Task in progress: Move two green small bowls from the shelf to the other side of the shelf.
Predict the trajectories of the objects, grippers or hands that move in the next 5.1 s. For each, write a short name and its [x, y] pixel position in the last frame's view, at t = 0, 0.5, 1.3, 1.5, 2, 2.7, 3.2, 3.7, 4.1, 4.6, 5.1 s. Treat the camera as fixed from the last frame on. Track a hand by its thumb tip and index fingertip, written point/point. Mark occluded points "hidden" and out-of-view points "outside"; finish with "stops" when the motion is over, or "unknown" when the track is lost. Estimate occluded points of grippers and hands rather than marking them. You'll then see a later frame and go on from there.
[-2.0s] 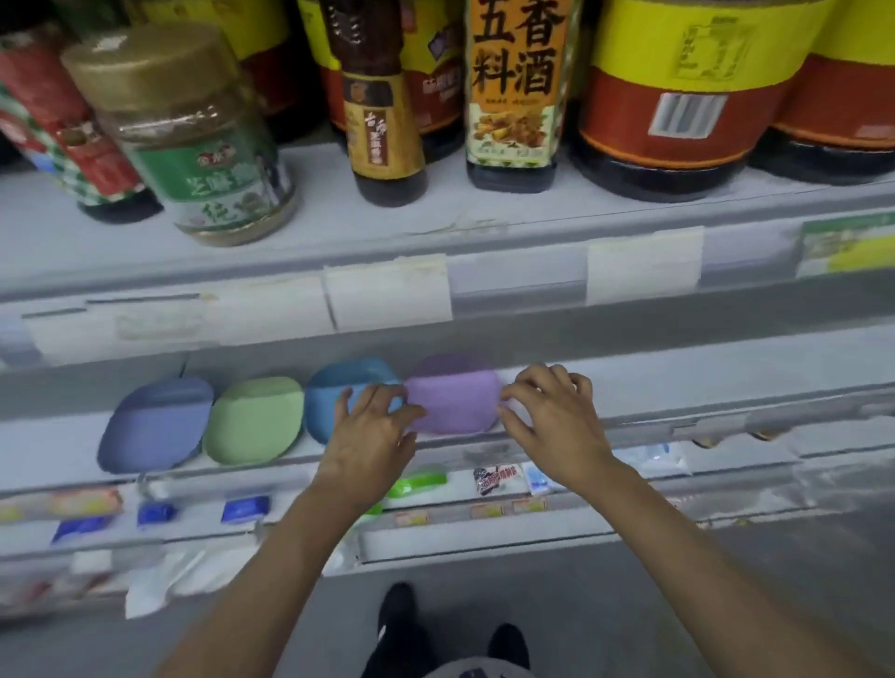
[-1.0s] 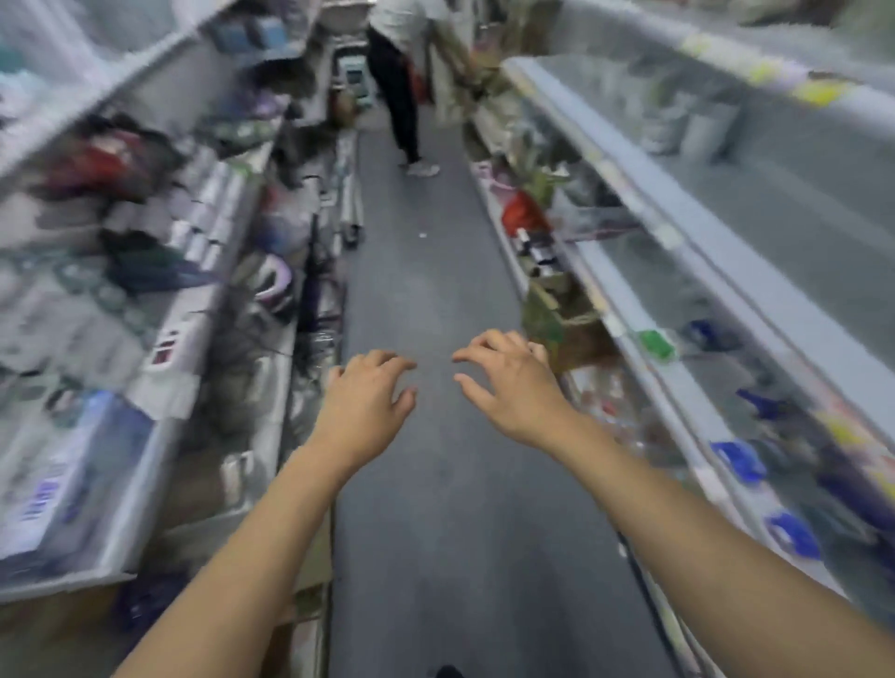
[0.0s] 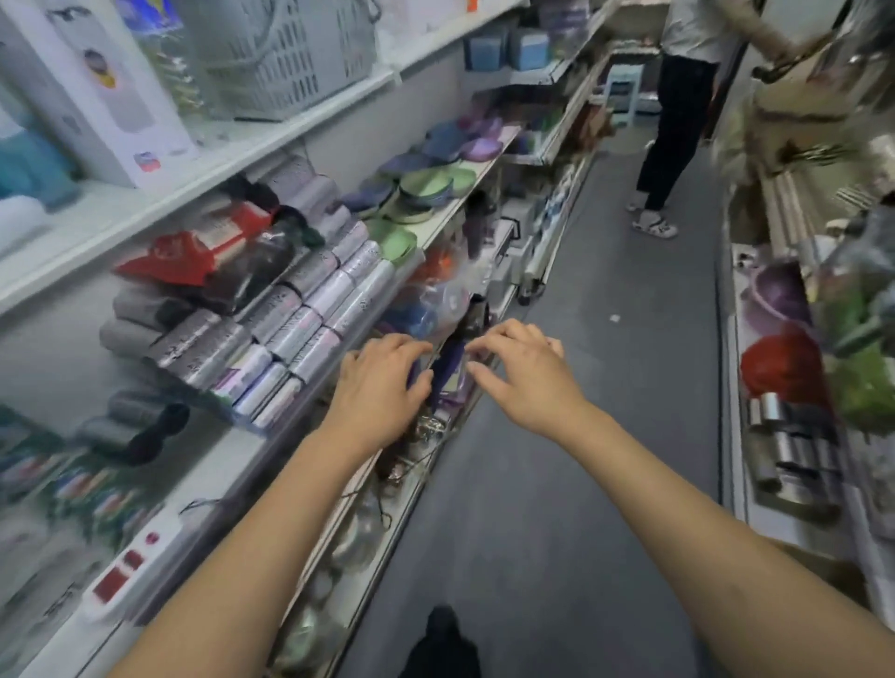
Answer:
green plastic bowl: [392, 240] [392, 240] [392, 240] [392, 240] [381, 228] [389, 189] [388, 205] [553, 474] outside hidden hidden
green plastic bowl: hidden hidden [398, 261] [398, 261] [398, 261] [396, 246] [388, 211] [409, 438] outside hidden hidden
left hand: [427, 373]/[431, 350] [486, 233]/[487, 224] [408, 255]/[401, 253] [408, 258]/[403, 256] [400, 235]/[400, 230] [412, 200]/[410, 194] [413, 214]/[411, 214] [560, 451]/[549, 446] outside unknown
right hand: [471, 360]/[467, 347] [511, 227]/[507, 225] [470, 200]/[462, 205] [458, 206]/[452, 211] [419, 206]/[417, 211] [430, 219]/[418, 215] [425, 185]/[425, 186] [467, 378]/[466, 381] outside unknown

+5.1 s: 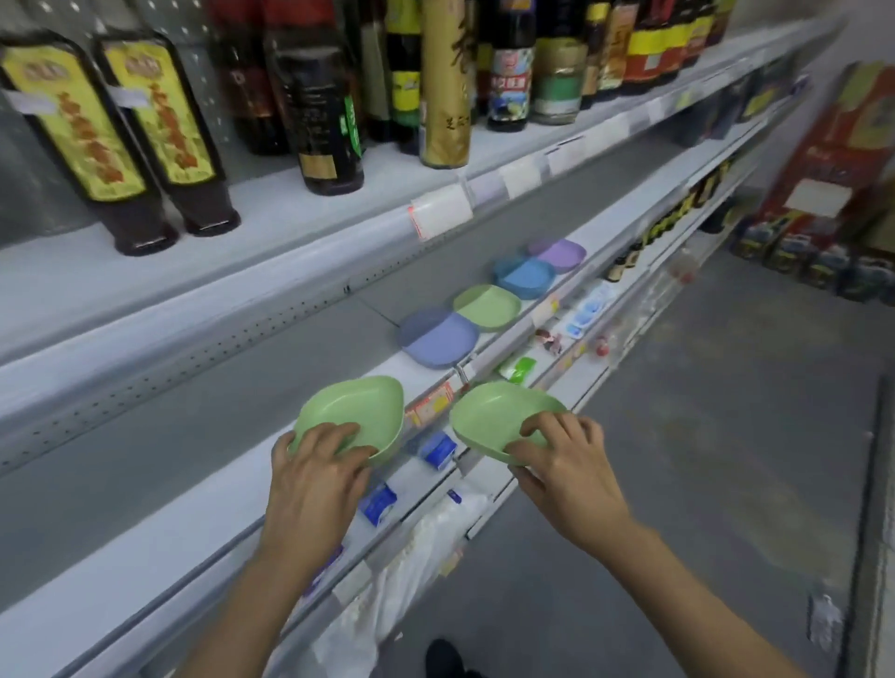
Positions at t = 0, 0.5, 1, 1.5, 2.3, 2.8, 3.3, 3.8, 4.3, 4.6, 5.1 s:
green plastic bowl: [351, 417] [299, 396] [374, 373] stops
green plastic bowl: [505, 418] [372, 386] hidden hidden hidden hidden hidden hidden hidden hidden hidden
left hand: [362, 471]/[368, 470] [327, 430]/[326, 428] [403, 429]/[399, 415] [418, 416]/[409, 408] unknown
right hand: [520, 465]/[515, 457] [418, 404]/[414, 402] [465, 361]/[459, 358] [457, 362]/[451, 360] unknown

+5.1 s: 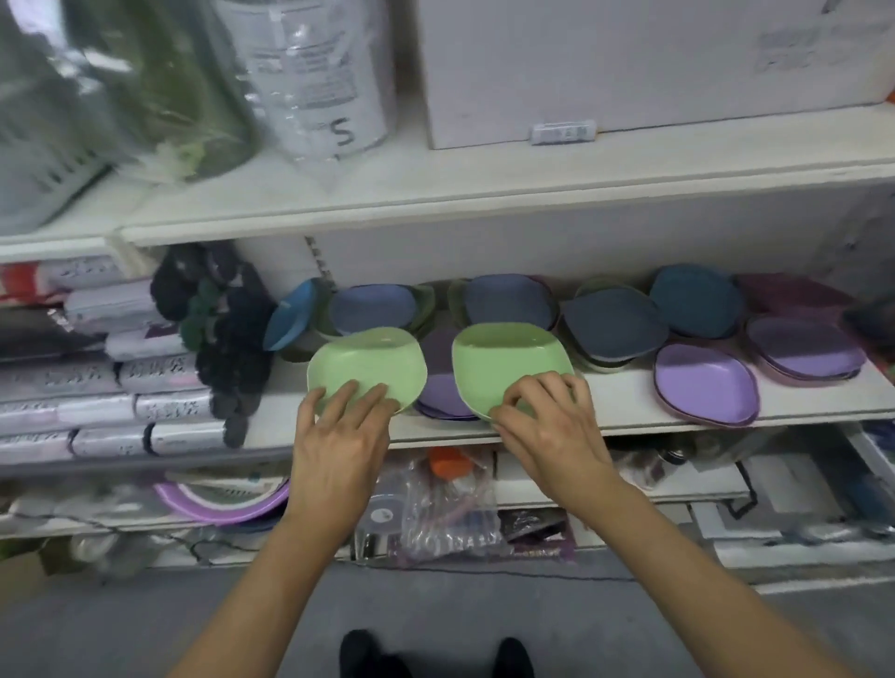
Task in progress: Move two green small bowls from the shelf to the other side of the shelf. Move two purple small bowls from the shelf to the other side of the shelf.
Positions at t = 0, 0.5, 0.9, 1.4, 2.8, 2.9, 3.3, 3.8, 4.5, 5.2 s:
small light green bowl: [366, 369] outside hidden hidden hidden hidden hidden hidden hidden hidden
green plastic bowl: [510, 366] outside hidden hidden hidden hidden hidden hidden hidden hidden
left hand: [372, 419]/[385, 406] outside unknown
right hand: [506, 420]/[505, 418] outside outside unknown

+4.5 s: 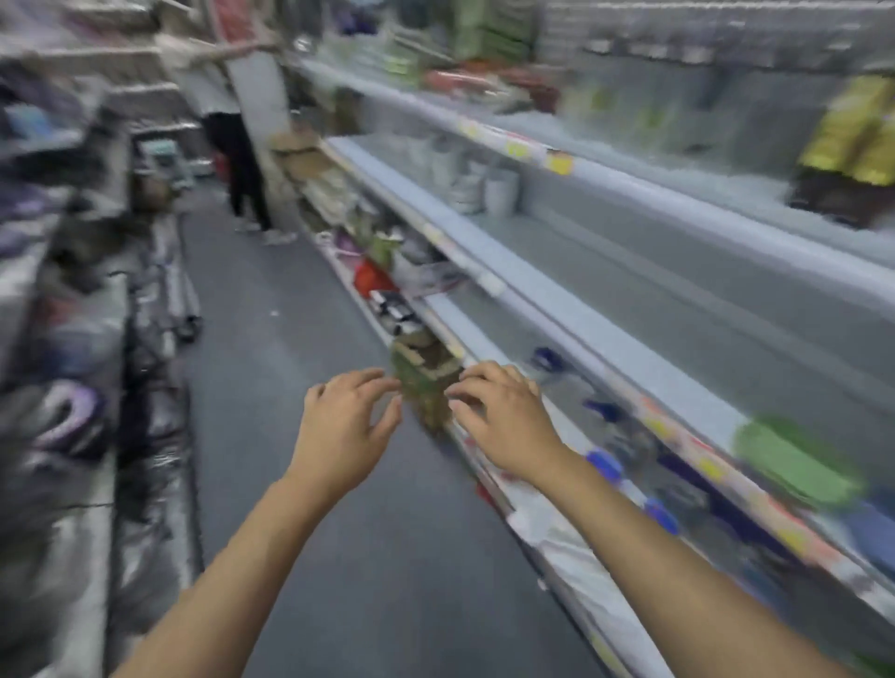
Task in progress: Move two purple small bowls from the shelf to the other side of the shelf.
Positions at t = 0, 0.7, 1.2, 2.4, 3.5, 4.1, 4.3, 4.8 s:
blue-purple bowl: outside outside outside outside outside [140, 248] [224, 273] [400, 314]
blue-purple bowl: hidden outside outside outside outside [81, 295] [143, 335] [339, 422]
left hand: [396, 399]/[399, 390] [15, 293]/[23, 293] [31, 250]/[27, 250] outside outside [165, 268]/[161, 274] [240, 294]/[235, 302] [388, 335]/[399, 352]
right hand: [452, 402]/[448, 397] [58, 290]/[56, 291] [70, 241]/[66, 246] outside outside [104, 278]/[95, 272] [151, 317]/[148, 313] [314, 421]/[317, 413]

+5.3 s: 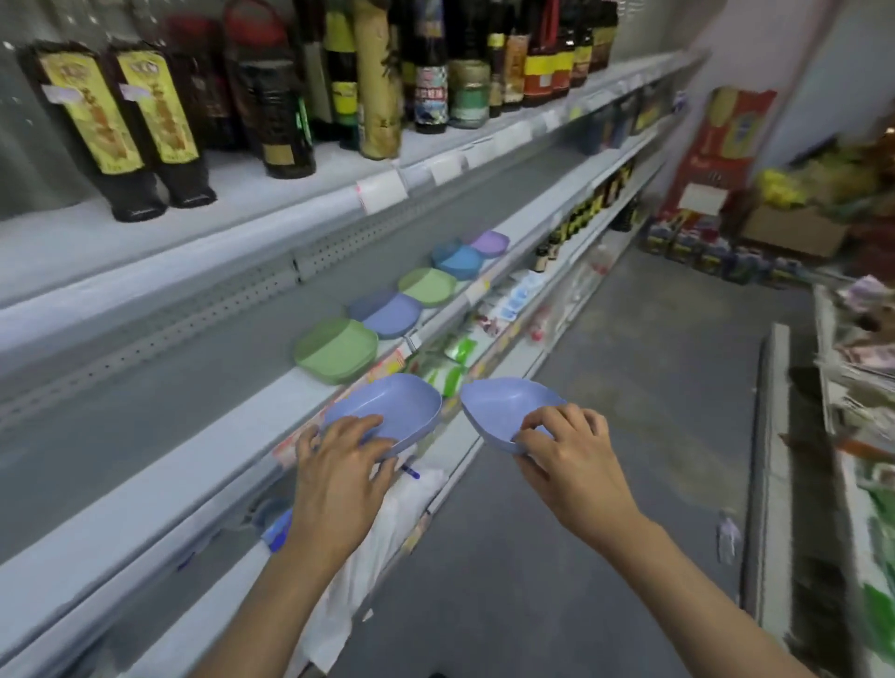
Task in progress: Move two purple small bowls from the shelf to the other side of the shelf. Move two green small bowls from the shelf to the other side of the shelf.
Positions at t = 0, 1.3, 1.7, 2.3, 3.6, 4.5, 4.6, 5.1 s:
blue-purple bowl: [382, 414] [389, 310] [381, 308] stops
left hand: [387, 460]/[389, 463] [402, 350]/[395, 347] [371, 351]/[360, 343] unknown
right hand: [527, 453]/[525, 449] [437, 285]/[432, 285] [383, 317]/[376, 316] unknown

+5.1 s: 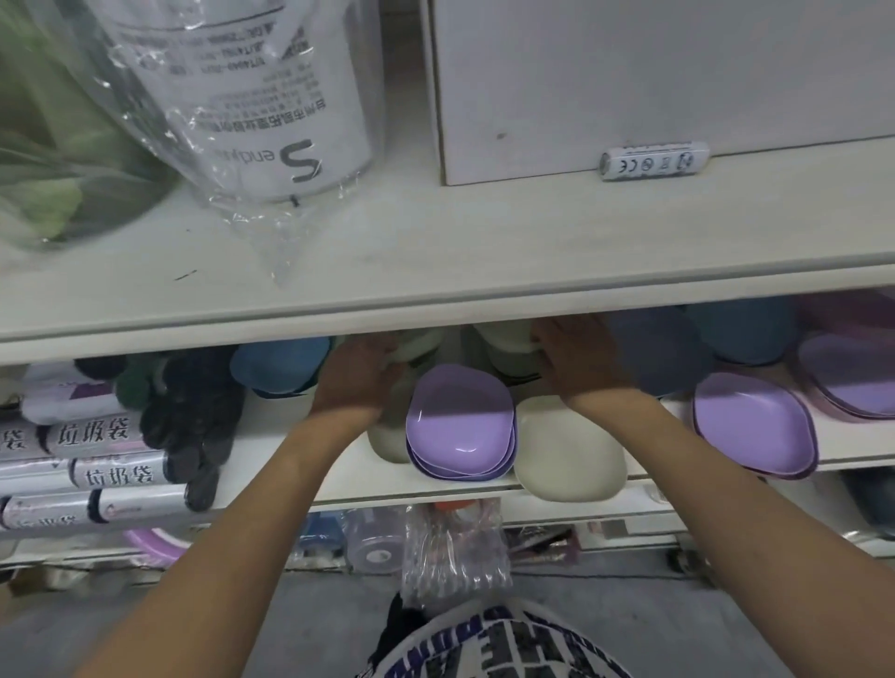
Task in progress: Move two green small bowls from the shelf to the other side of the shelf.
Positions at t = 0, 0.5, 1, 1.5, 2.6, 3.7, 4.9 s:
small light green bowl: [408, 345] [355, 365] outside hidden hidden hidden hidden
small light green bowl: [509, 337] [458, 343] outside outside hidden hidden hidden
left hand: [399, 361]/[396, 346] [353, 406]/[355, 403] outside outside unknown
right hand: [555, 366]/[548, 350] [502, 382]/[496, 370] [103, 576]/[68, 568] outside unknown

